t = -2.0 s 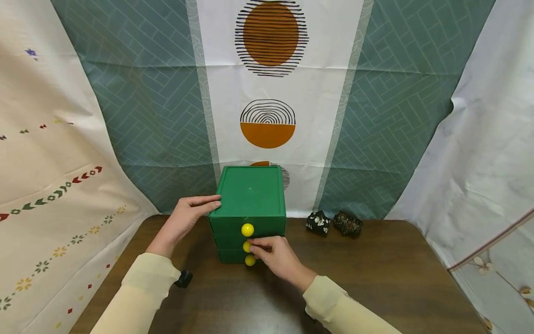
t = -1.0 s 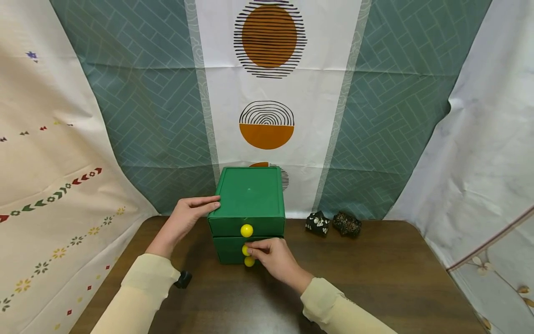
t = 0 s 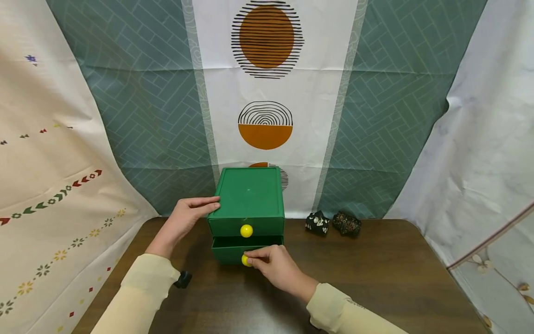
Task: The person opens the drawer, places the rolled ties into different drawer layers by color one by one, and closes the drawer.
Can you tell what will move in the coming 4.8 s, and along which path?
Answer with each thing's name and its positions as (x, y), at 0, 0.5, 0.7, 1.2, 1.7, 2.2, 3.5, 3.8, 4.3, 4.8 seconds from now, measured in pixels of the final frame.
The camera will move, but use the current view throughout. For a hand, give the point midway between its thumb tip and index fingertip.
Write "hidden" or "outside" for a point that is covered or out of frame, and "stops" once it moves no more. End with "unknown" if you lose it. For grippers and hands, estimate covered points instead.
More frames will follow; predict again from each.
green drawer with yellow knob: (246, 250) (246, 253) (246, 254) (247, 256) (247, 259) (246, 263) stops
right hand: (242, 259) (241, 265) (241, 266) (242, 269) (242, 274) (241, 281) (269, 220) (300, 186) (314, 194) (313, 213)

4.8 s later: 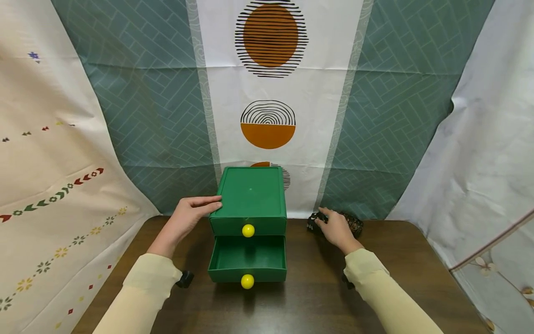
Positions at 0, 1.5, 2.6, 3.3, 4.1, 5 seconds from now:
rolled black tie with white flowers: (316, 222) (316, 223) (321, 237) (320, 198) (296, 182) (248, 235)
right hand: (315, 214) (315, 230) (319, 235) (320, 196) (296, 184) (248, 238)

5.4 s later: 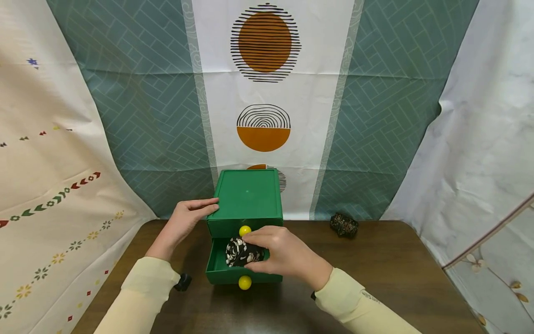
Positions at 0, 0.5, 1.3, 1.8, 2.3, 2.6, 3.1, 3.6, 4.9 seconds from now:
right hand: (241, 255) (244, 258) (243, 256) (243, 257) (241, 258) (241, 257) (244, 255) (245, 252) (237, 284)

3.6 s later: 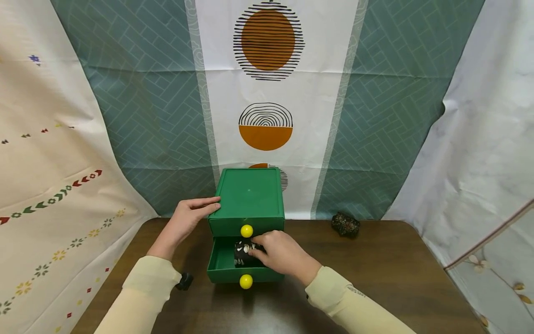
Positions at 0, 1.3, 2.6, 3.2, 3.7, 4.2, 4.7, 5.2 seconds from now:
green drawer with yellow knob: (246, 270) (244, 269) (245, 267) (246, 261) (246, 253) (246, 251) stops
right hand: (247, 251) (239, 283) (238, 282) (239, 274) (241, 262) (242, 258) (243, 257) (244, 253)

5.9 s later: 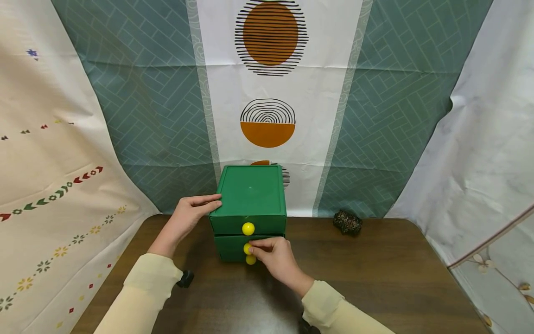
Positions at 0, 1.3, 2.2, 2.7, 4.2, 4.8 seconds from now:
right hand: (246, 248) (248, 245) (251, 250) (249, 260) stops

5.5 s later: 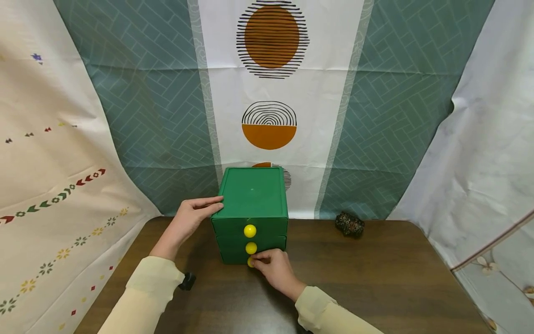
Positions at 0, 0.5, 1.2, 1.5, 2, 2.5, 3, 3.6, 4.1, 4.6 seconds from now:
green drawer with yellow knob: (250, 258) (250, 259) (250, 262) (251, 265) (251, 268) (251, 272) (252, 276) (250, 278) stops
right hand: (248, 261) (247, 263) (247, 271) (247, 274) (248, 282) (248, 289) (248, 293) (246, 298) (246, 300) (259, 271)

